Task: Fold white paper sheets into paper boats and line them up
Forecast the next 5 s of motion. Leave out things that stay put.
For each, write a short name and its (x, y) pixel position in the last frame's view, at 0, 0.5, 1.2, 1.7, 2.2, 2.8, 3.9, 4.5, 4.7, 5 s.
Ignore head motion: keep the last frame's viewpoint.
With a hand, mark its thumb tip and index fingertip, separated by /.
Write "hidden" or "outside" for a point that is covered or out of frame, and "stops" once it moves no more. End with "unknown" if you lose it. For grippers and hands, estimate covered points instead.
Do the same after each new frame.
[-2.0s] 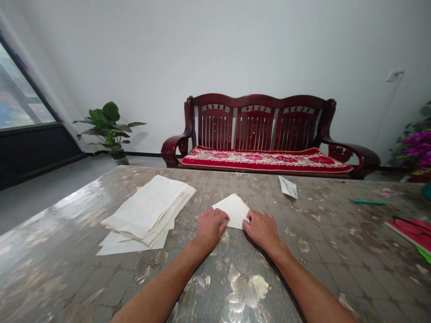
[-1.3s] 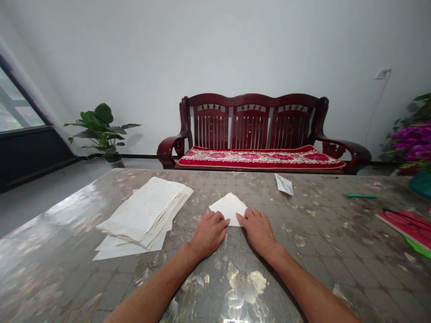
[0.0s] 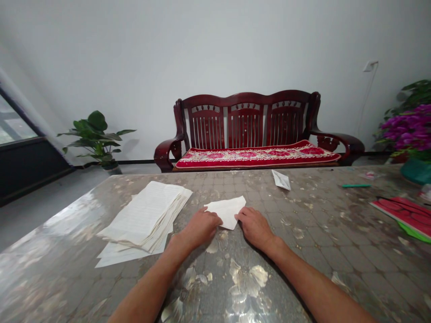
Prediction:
white paper sheet being folded: (226, 211) (231, 211) (231, 211) (230, 211) (229, 211) (226, 210) (240, 220) stops
left hand: (215, 227)/(220, 229) (223, 220)/(224, 221) (222, 214)/(219, 217) (222, 216)/(218, 216) (220, 213)/(217, 207) (234, 229)/(231, 216) (240, 237)/(246, 227) (241, 235)/(246, 228) (240, 232)/(246, 227) (234, 222)/(238, 222)
right hand: (241, 221)/(236, 221) (241, 227)/(236, 231) (237, 226)/(236, 230) (236, 226)/(233, 226) (233, 228)/(229, 221) (233, 227)/(230, 221) (252, 212)/(250, 211) (250, 213)/(251, 210) (250, 213)/(248, 210) (250, 214)/(245, 212)

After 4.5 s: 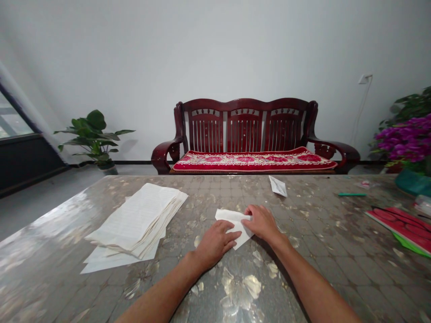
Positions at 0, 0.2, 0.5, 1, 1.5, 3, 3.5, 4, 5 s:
left hand: (235, 243)/(241, 235) (234, 239)/(240, 234) (229, 228)/(232, 228) (224, 223)/(226, 222) (224, 227)/(224, 228) (231, 246)/(234, 226) (229, 226)/(228, 226) (227, 231)/(229, 216) (226, 232)/(227, 228)
right hand: (245, 220)/(246, 216) (246, 220)/(244, 216) (246, 221)/(240, 219) (243, 223)/(238, 224) (250, 226)/(246, 229) (247, 249)/(249, 227) (254, 227)/(258, 226) (252, 233)/(248, 220) (249, 224)/(247, 227)

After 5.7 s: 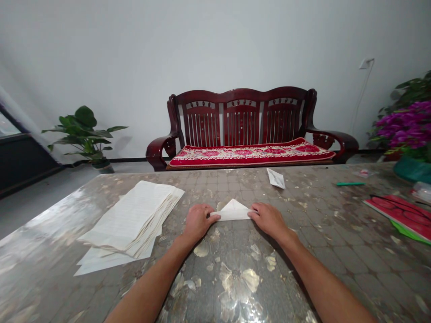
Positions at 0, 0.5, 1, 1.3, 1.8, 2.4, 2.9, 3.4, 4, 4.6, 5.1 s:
left hand: (218, 215)/(214, 218) (219, 214)/(211, 217) (219, 214)/(210, 216) (219, 214)/(210, 217) (216, 212)/(216, 202) (239, 229)/(236, 213) (235, 229)/(236, 212) (233, 228)/(231, 212) (219, 229)/(217, 212) (215, 226)/(213, 208) (224, 219)/(221, 198)
right hand: (251, 212)/(253, 215) (252, 212)/(254, 216) (253, 212)/(255, 215) (254, 212)/(257, 215) (257, 212)/(260, 211) (259, 212)/(259, 207) (230, 222)/(228, 202) (235, 224)/(235, 208) (251, 226)/(250, 210) (256, 206)/(251, 200) (252, 219)/(251, 198)

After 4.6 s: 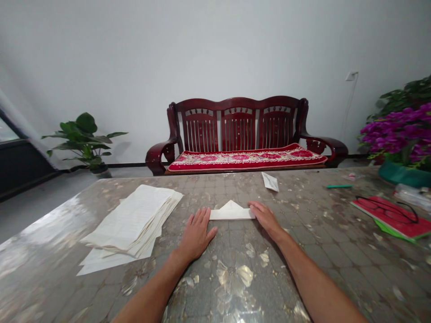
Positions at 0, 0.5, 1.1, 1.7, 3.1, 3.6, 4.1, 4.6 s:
white paper sheet being folded: (232, 212) (233, 211) (234, 208) (236, 206) (228, 201) (229, 202) (232, 213) (232, 216)
left hand: (213, 227)/(210, 210) (221, 221)/(218, 201) (221, 212)/(221, 204) (227, 212)/(222, 201) (226, 209)/(219, 196) (228, 209)/(225, 199) (224, 209)/(226, 201) (223, 211)/(226, 206)
right hand: (251, 208)/(247, 203) (248, 221)/(246, 201) (247, 215)/(251, 195) (239, 209)/(240, 199) (239, 208)/(233, 202) (236, 208)/(233, 195) (242, 209)/(235, 198) (243, 212)/(236, 202)

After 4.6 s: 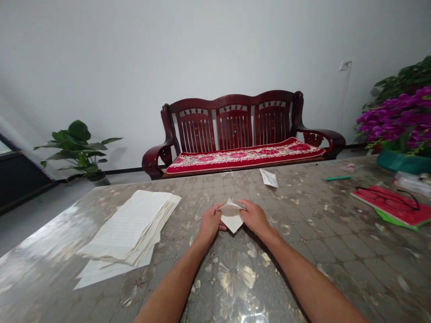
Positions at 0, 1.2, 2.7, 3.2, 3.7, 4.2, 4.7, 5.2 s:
left hand: (222, 212)/(225, 205) (225, 225)/(231, 219) (230, 230)/(231, 222) (226, 231)/(228, 229) (227, 229)/(230, 223) (230, 228)/(228, 225) (229, 232)/(231, 231) (240, 257)/(239, 232)
right hand: (243, 211)/(236, 201) (244, 223)/(235, 217) (241, 224)/(238, 226) (244, 230)/(235, 234) (243, 230)/(232, 236) (246, 225)/(240, 228) (242, 224)/(240, 223) (235, 223)/(228, 220)

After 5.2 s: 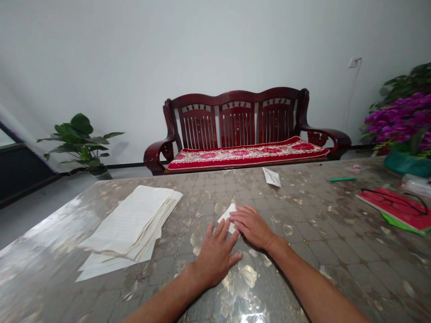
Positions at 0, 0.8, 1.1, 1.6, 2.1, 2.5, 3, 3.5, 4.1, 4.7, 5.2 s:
left hand: (241, 256)/(240, 231) (242, 263)/(242, 234) (240, 248)/(242, 236) (234, 230)/(230, 218) (231, 229)/(225, 213) (217, 213)/(220, 214) (220, 222)/(225, 225) (230, 233)/(230, 218) (233, 249)/(237, 232) (236, 257)/(239, 243) (234, 236)/(232, 237)
right hand: (237, 222)/(229, 218) (232, 213)/(227, 201) (232, 205)/(227, 194) (245, 219)/(241, 203) (245, 221)/(244, 217) (247, 212)/(241, 214) (247, 220)/(239, 224) (239, 217)/(233, 217) (233, 217)/(233, 217) (229, 212)/(231, 209) (228, 208)/(231, 206)

